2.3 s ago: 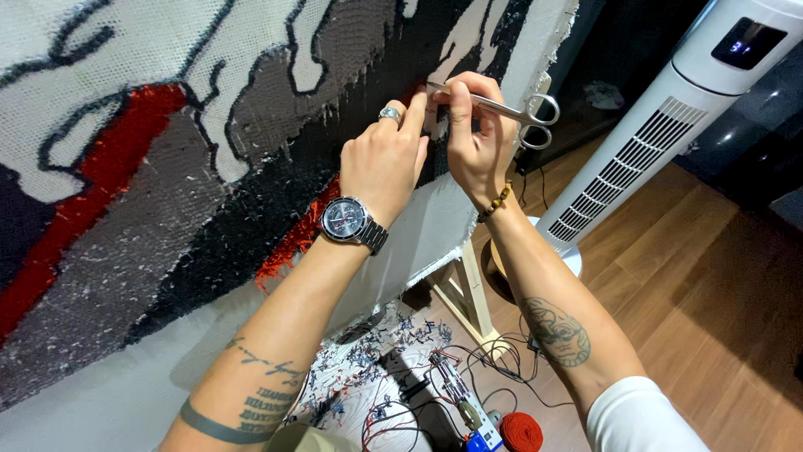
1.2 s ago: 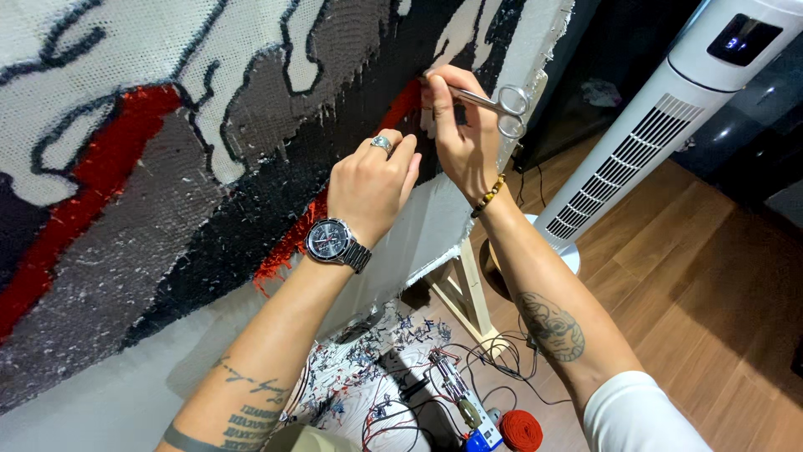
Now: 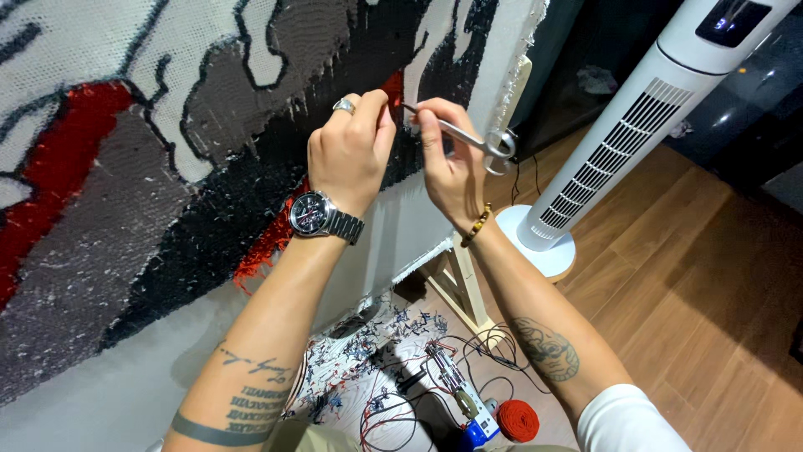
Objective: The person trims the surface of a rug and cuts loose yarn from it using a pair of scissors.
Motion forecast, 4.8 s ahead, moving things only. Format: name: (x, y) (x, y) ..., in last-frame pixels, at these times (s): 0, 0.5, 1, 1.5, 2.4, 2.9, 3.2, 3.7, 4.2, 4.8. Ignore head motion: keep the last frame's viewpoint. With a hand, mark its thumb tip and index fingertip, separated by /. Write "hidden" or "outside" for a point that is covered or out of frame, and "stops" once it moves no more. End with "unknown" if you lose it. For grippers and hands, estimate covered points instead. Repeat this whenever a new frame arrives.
silver metal scissors: (467, 137) (476, 149) (439, 185) (429, 176) (444, 139) (441, 130) (436, 125) (458, 136) stops
left hand: (383, 109)/(384, 102) (402, 107)/(398, 91) (427, 138)/(421, 144) (438, 165)/(442, 152) (392, 100)/(386, 108) (393, 101)/(386, 106) (394, 103)/(387, 114) (411, 139)/(391, 129) (393, 99)/(385, 104) (387, 112)/(377, 127)
right hand: (425, 113)/(416, 105) (435, 124)/(428, 114) (423, 155)/(421, 151) (444, 205)/(433, 174) (453, 162)/(461, 140) (450, 147)/(458, 130) (446, 141)/(452, 131) (458, 160)/(466, 137) (460, 161)/(470, 146) (458, 155)/(466, 139)

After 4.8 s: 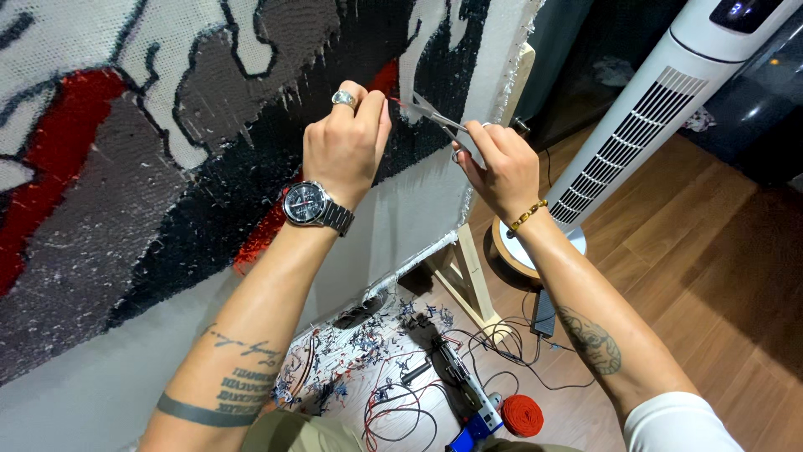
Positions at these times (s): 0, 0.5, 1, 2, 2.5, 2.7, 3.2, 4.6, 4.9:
silver metal scissors: (452, 128) (437, 121) (439, 120) (449, 127) (436, 122) (434, 121) (428, 118) (428, 125) (436, 129)
left hand: (383, 101)/(373, 116) (388, 111)/(382, 109) (390, 105)/(382, 112) (415, 136)/(393, 131) (388, 92)/(386, 95) (386, 95)/(384, 96) (379, 114)/(371, 111) (376, 111)/(369, 111) (388, 100)/(377, 104)
right hand: (457, 145)/(465, 129) (447, 138)/(452, 116) (448, 134)/(454, 118) (452, 141)/(450, 124) (440, 140)/(451, 125) (437, 140)/(447, 124) (437, 132)/(444, 128) (446, 136)/(447, 135) (440, 143)/(448, 135)

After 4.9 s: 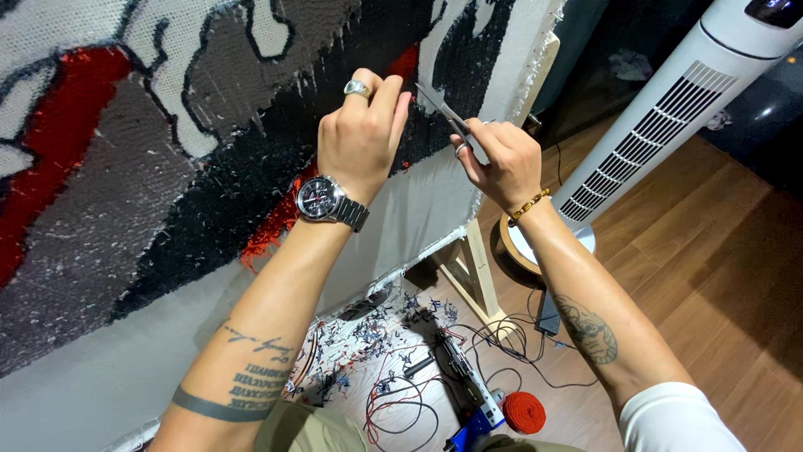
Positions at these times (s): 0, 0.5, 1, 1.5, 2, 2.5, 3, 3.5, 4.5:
silver metal scissors: (453, 122) (450, 115) (459, 109) (449, 108) (448, 105) (451, 112) (454, 135) (437, 167) (433, 175)
left hand: (406, 91)/(394, 95) (413, 116)/(393, 117) (400, 113)/(389, 119) (397, 114)/(387, 116) (397, 114)/(387, 117) (395, 118)/(387, 109) (394, 159)/(379, 161) (364, 187)/(354, 188) (371, 128)/(373, 130)
right hand: (457, 137)/(466, 129) (458, 137)/(459, 117) (463, 134)/(465, 117) (462, 132)/(463, 112) (463, 125)/(464, 108) (458, 137)/(463, 115) (448, 153)/(456, 141) (405, 165)/(414, 162) (434, 194)/(442, 175)

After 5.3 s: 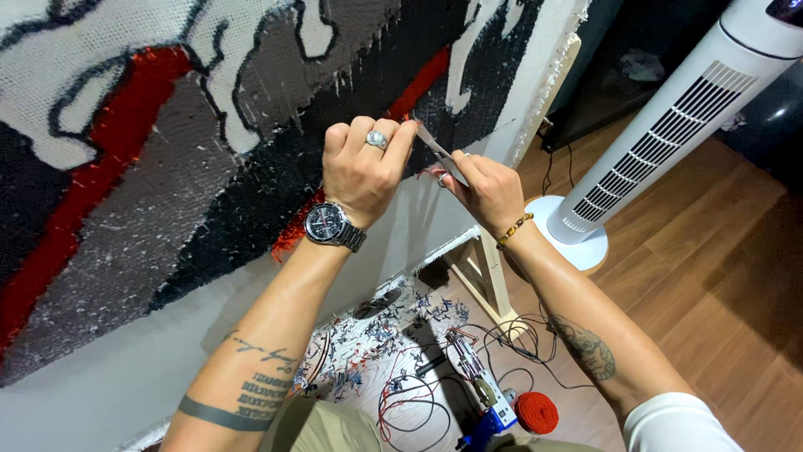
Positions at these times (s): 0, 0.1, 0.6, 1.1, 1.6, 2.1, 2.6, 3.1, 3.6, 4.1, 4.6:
silver metal scissors: (443, 157) (443, 157) (440, 154) (439, 143) (430, 172) (426, 169) (441, 167) (448, 172) (458, 180) (446, 176) (433, 171)
left hand: (411, 128)/(411, 125) (410, 129)/(412, 125) (414, 125)/(416, 123) (416, 211)/(397, 211) (383, 153)/(377, 151) (387, 157)/(381, 152) (405, 183)/(385, 183) (416, 211)/(411, 229) (399, 190)/(382, 133) (396, 194)/(387, 151) (388, 192)/(379, 150)
right hand: (444, 173)/(452, 157) (443, 174)/(451, 157) (443, 168)/(445, 156) (427, 178)/(444, 157) (430, 191)/(444, 170) (430, 183)/(435, 168) (440, 189)/(443, 177) (441, 221)/(429, 208) (428, 153)/(416, 140) (408, 155)/(400, 141) (392, 145)/(381, 134)

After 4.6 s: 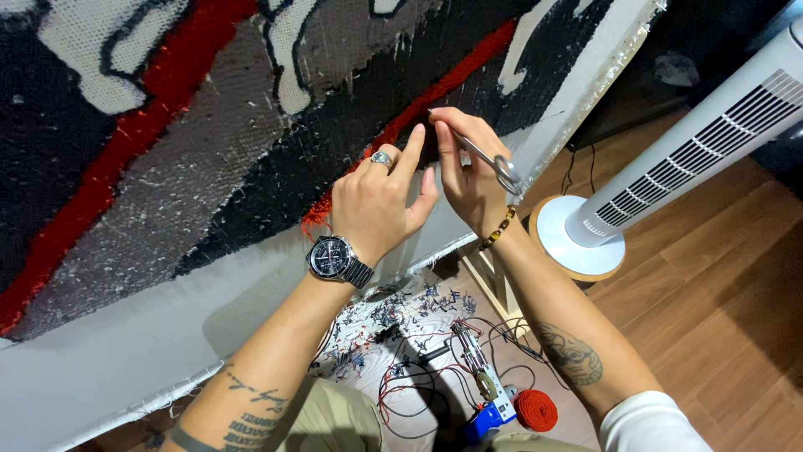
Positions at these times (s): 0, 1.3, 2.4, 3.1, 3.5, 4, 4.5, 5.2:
silver metal scissors: (482, 156) (478, 150) (481, 142) (489, 145) (497, 147) (481, 146) (499, 142) (503, 137)
left hand: (428, 175)/(424, 129) (422, 172)/(418, 123) (422, 170)/(419, 119) (421, 174)/(420, 122) (422, 174)/(420, 122) (426, 175)/(422, 120) (423, 181)/(420, 128) (416, 193)/(416, 146)
right hand: (440, 124)/(431, 111) (431, 115)/(427, 104) (433, 110)/(426, 104) (442, 115)/(433, 109) (459, 122)/(441, 115) (435, 114)/(428, 105) (459, 116)/(442, 112) (462, 112)/(441, 113)

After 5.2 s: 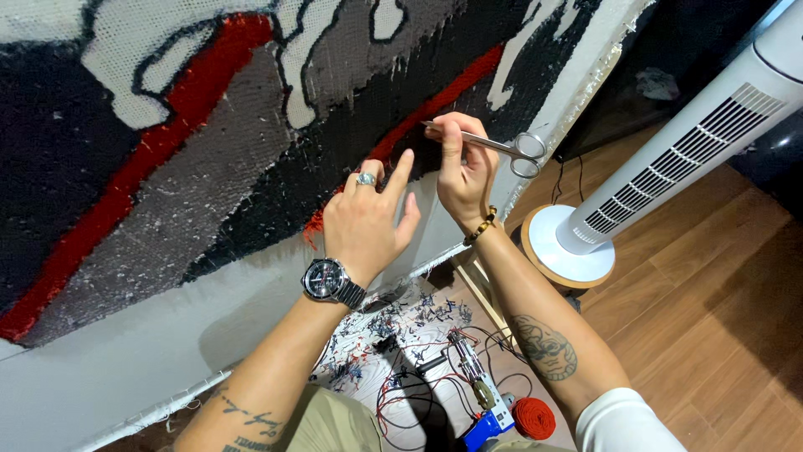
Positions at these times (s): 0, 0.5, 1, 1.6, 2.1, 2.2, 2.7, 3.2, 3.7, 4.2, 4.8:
silver metal scissors: (491, 144) (490, 149) (478, 210) (488, 299) (470, 387) (462, 387) (456, 377) (461, 299) (476, 195) (450, 151) (457, 154)
left hand: (410, 198)/(409, 154) (391, 247)/(385, 232) (393, 228)/(396, 229) (410, 117)/(403, 121) (418, 112)/(403, 129) (415, 121)/(408, 123) (432, 112)/(417, 119) (426, 123)/(410, 113) (418, 123)/(419, 120) stops
right hand: (452, 122)/(433, 123) (449, 124)/(432, 123) (445, 174)/(434, 161) (478, 310)/(493, 264) (462, 390)/(451, 379) (453, 394)/(441, 390) (448, 389)/(437, 396) (487, 317)/(478, 353) (448, 222)/(465, 206) (449, 173)/(462, 157) (459, 173)/(462, 164)

